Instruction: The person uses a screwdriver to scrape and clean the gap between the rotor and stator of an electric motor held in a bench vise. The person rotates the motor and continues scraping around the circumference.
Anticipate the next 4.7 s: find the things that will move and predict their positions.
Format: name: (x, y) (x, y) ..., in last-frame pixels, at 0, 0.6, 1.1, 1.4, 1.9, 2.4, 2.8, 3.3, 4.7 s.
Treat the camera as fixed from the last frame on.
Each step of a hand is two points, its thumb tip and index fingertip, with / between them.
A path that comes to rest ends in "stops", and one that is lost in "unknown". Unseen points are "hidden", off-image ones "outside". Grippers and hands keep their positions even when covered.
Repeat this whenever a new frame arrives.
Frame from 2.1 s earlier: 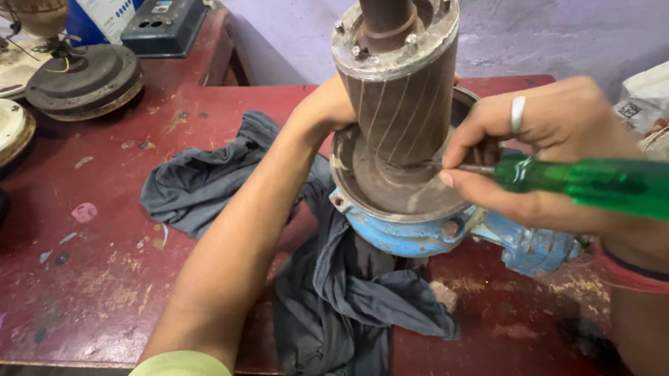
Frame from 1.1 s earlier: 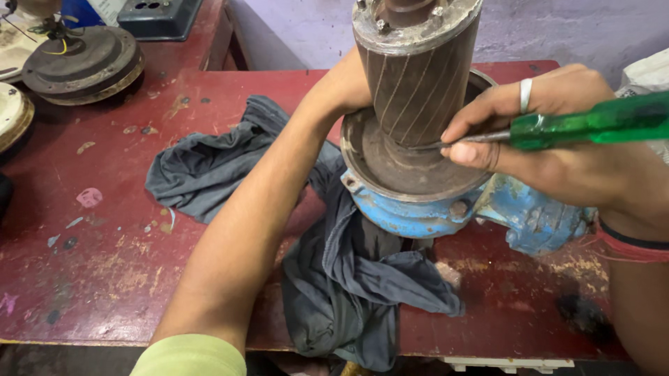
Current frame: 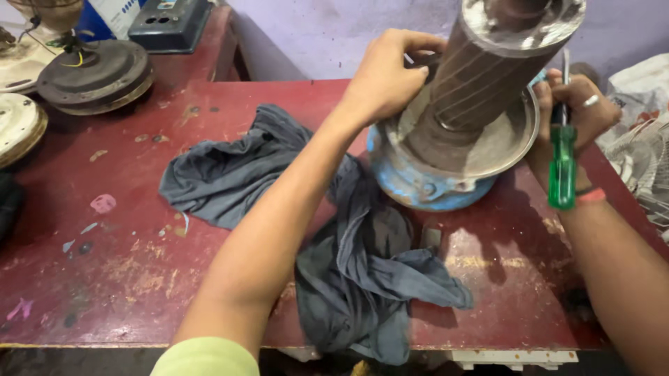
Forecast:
green-handled screwdriver: (563, 136) (584, 126) (611, 113) (599, 94) (606, 88) (608, 78) (612, 76) (603, 80) (615, 68)
blue motor housing with rotor: (450, 131) (444, 117) (443, 106) (443, 98) (445, 102) (449, 98) (458, 93) stops
left hand: (421, 68)/(442, 43) (406, 68)/(431, 43) (408, 62)/(430, 43) (408, 59)/(434, 43) (411, 61)/(435, 43) (422, 40)/(450, 19) (472, 41)/outside (483, 39)/(486, 7) (476, 44)/(485, 10)
right hand: (547, 82)/(543, 102) outside/(653, 3) (495, 116)/(499, 110) (494, 101)/(498, 96) (505, 92)/(509, 97) (501, 92)/(506, 96) (503, 90)/(510, 95) (502, 90)/(508, 93) (503, 92)/(511, 88)

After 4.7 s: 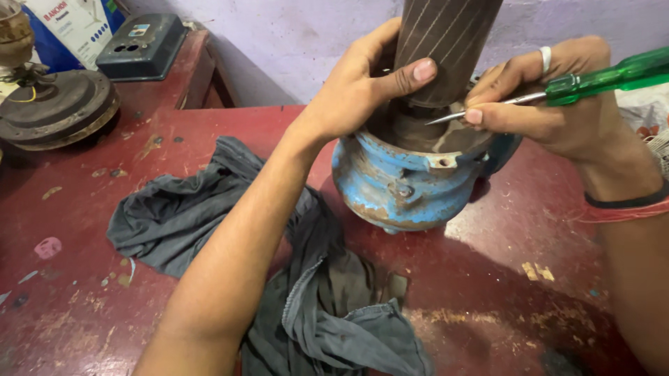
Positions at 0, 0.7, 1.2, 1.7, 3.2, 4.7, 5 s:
green-handled screwdriver: (580, 87) (567, 101) (573, 96) (575, 98) (588, 91) (577, 80) (576, 80)
right hand: (469, 113)/(477, 109) (465, 114)/(473, 105) (464, 114)/(470, 107) (468, 113)/(472, 106) (485, 107)/(490, 106) (481, 106)/(487, 103) (478, 108)/(486, 106)

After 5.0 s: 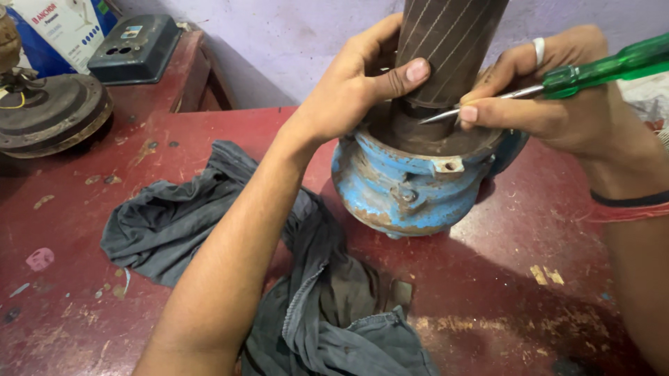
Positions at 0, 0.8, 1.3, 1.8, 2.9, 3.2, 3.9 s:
green-handled screwdriver: (578, 78) (574, 88) (583, 81) (562, 91) (577, 87) (590, 93) (591, 68)
right hand: (476, 109)/(484, 107) (468, 107)/(474, 103) (462, 110)/(470, 103) (462, 111)/(465, 101) (475, 114)/(472, 106) (478, 118)/(473, 111) (475, 107)/(478, 99)

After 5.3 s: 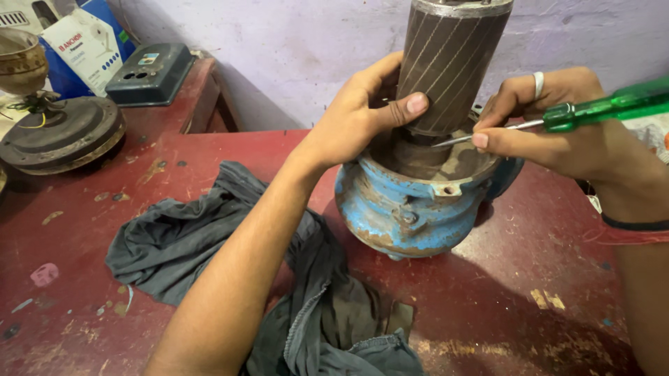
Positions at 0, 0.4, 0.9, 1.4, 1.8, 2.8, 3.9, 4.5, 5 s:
green-handled screwdriver: (577, 114) (558, 137) (570, 133) (539, 166) (526, 155) (524, 161) (550, 145) (527, 166) (567, 134)
right hand: (483, 142)/(488, 138) (480, 149)/(475, 140) (474, 149)/(474, 141) (488, 171)/(467, 149) (471, 163)/(463, 148) (481, 176)/(475, 159) (501, 157)/(498, 139) (484, 170)/(480, 147) (526, 142)/(529, 129)

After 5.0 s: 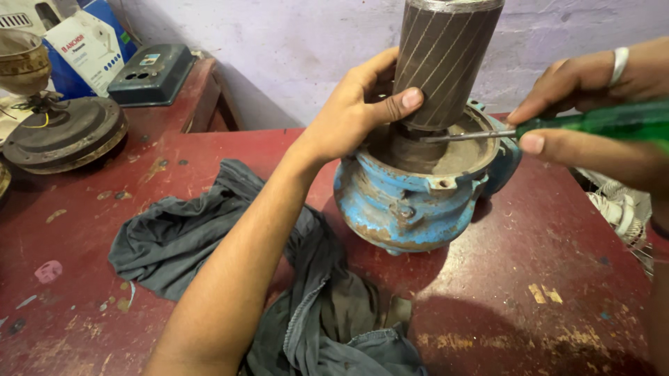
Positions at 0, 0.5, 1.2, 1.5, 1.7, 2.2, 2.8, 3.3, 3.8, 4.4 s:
green-handled screwdriver: (565, 126) (574, 83) (562, 123) (583, 108) (587, 100) (585, 104) (580, 107) (545, 150) (527, 179) (508, 197)
right hand: (524, 135)/(527, 122) (562, 78)/(544, 88) (522, 141)/(509, 127) (545, 131)/(525, 115) (557, 120)/(536, 105) (552, 126)/(529, 109) (553, 129)/(530, 113) (514, 171)/(500, 152) (469, 160)/(470, 145) (467, 184)/(474, 172)

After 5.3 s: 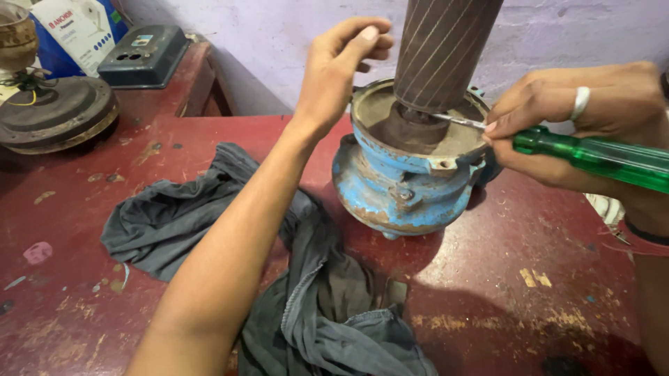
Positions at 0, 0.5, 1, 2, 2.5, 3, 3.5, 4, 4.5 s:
green-handled screwdriver: (548, 144) (538, 134) (514, 155) (503, 137) (529, 119) (554, 106) (560, 105) (577, 105) (589, 98)
left hand: (372, 37)/(388, 28) (364, 85)/(389, 95) (371, 94)/(390, 99) (381, 78)/(402, 71) (383, 82)/(402, 76) (378, 77)/(397, 65) (370, 73)/(368, 71) (392, 92)/(381, 102) (320, 47)/(323, 47)
right hand: (486, 134)/(493, 134) (478, 129)/(488, 124) (460, 137)/(467, 131) (455, 128)/(457, 115) (471, 116)/(474, 113) (508, 104)/(512, 117) (516, 99)/(521, 111) (522, 102)/(531, 112) (529, 96)/(549, 107)

